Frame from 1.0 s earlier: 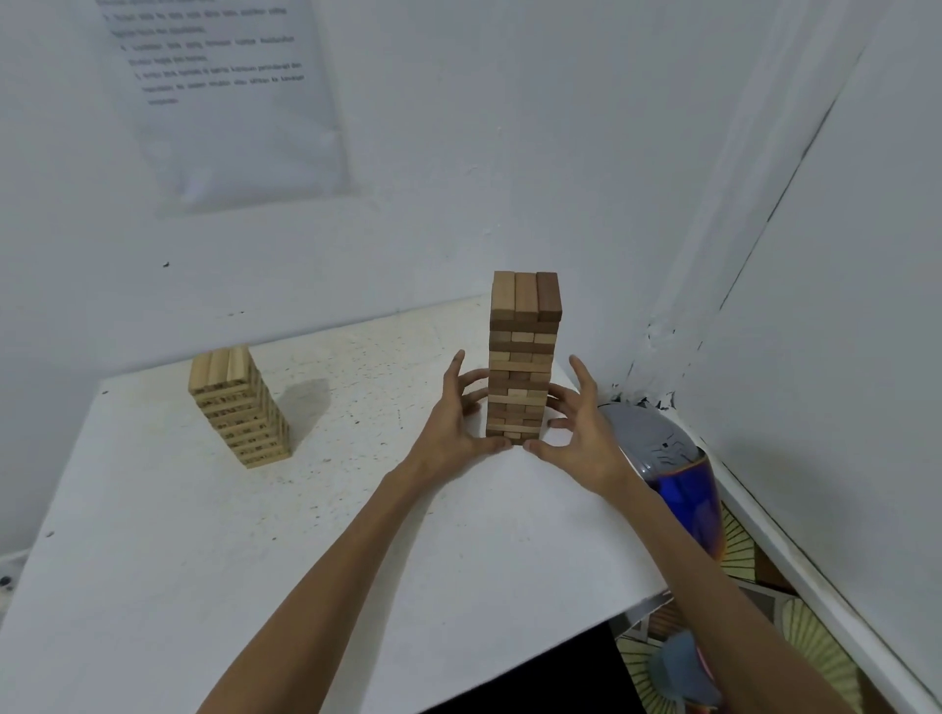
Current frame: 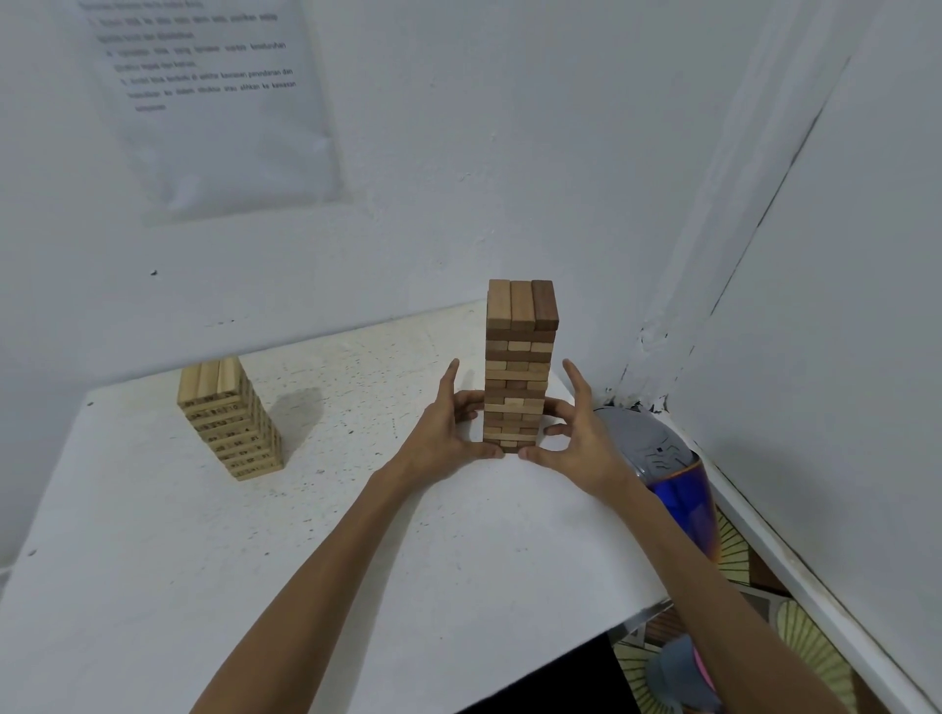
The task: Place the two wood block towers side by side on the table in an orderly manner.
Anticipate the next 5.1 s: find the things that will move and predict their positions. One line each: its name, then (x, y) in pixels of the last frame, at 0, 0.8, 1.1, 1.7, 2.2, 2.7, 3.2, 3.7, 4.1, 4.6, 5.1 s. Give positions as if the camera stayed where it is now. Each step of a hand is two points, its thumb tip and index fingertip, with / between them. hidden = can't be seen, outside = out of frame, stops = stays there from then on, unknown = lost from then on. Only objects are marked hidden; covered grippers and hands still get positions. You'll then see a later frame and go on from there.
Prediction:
tall dark wood block tower: (518, 368) (504, 368) (477, 368) (404, 370) (378, 365) (373, 353) stops
left hand: (506, 455)/(457, 361) (492, 452)/(440, 360) (467, 452)/(412, 363) (408, 459)/(338, 378) (388, 453)/(316, 381) (382, 436)/(313, 363) (377, 436)/(301, 380) (306, 379)/(318, 362) (318, 379)/(356, 355) (296, 336)/(311, 309) (292, 336)/(313, 314)
right hand: (517, 454)/(564, 363) (508, 453)/(553, 361) (481, 454)/(522, 357) (420, 456)/(449, 354) (398, 446)/(423, 346) (394, 435)/(413, 342) (406, 434)/(427, 364) (415, 353)/(388, 356) (417, 358)/(380, 356) (407, 319)/(377, 313) (412, 318)/(384, 309)

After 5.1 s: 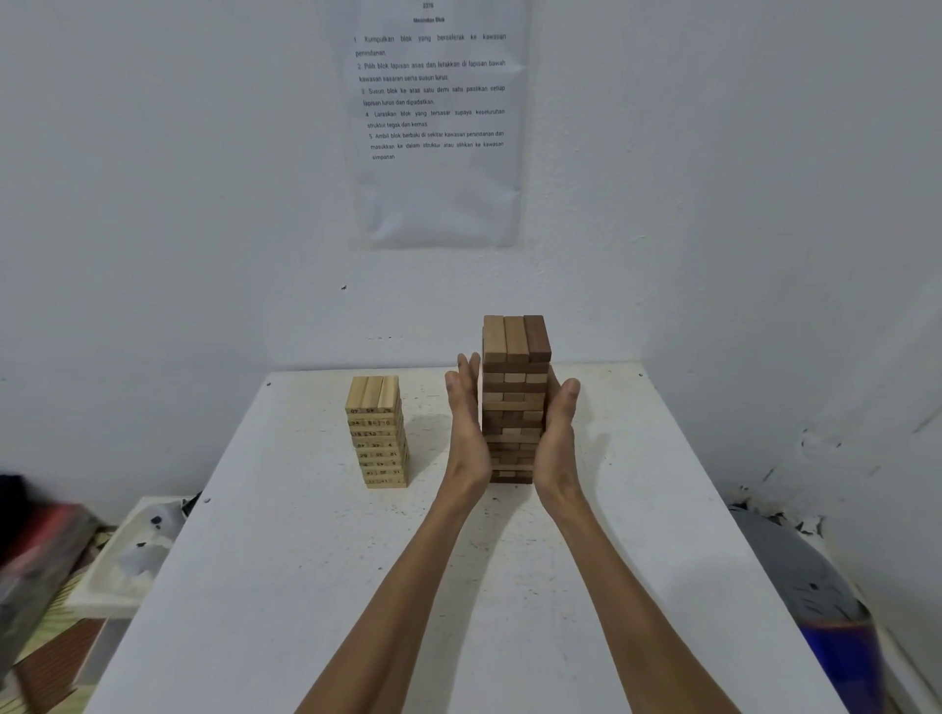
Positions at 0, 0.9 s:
left hand: (456, 371)/(470, 351) (452, 338)/(474, 324)
right hand: (570, 377)/(536, 359) (576, 345)/(544, 326)

